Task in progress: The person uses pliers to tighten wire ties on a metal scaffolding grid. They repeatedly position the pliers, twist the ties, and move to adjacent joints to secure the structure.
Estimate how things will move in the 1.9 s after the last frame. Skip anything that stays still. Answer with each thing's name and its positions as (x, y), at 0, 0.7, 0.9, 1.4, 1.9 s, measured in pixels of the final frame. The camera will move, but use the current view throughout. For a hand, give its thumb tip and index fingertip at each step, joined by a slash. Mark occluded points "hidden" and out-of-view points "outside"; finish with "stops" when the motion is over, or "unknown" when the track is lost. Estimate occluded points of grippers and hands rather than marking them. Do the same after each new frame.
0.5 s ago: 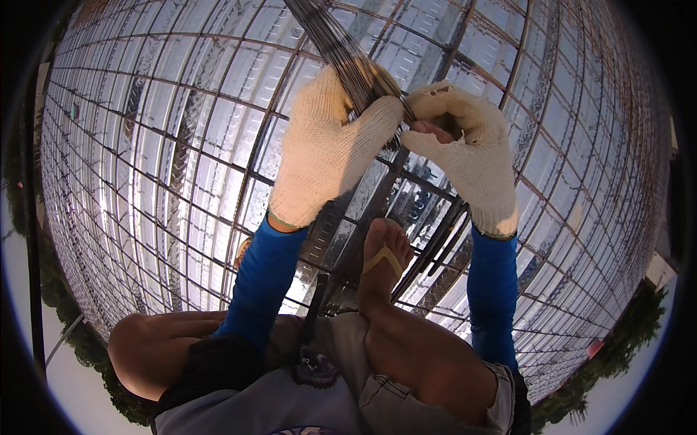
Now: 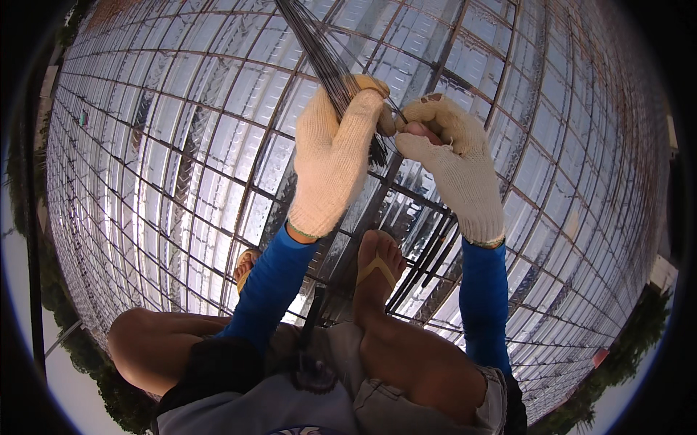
bent bundle of dark tie wires: (340, 87) (192, 110) (233, 179) stops
few thin tie wire strands: hidden hidden (573, 221) (388, 212) (375, 203)
left hand: (379, 100)/(380, 98) (154, 89)/(164, 87) (183, 172)/(191, 173) (370, 200)/(388, 182) (338, 158)/(365, 160)
right hand: (396, 137)/(401, 118) (630, 266)/(624, 275) (581, 239)/(586, 235) (408, 250)/(408, 239) (407, 240)/(413, 229)

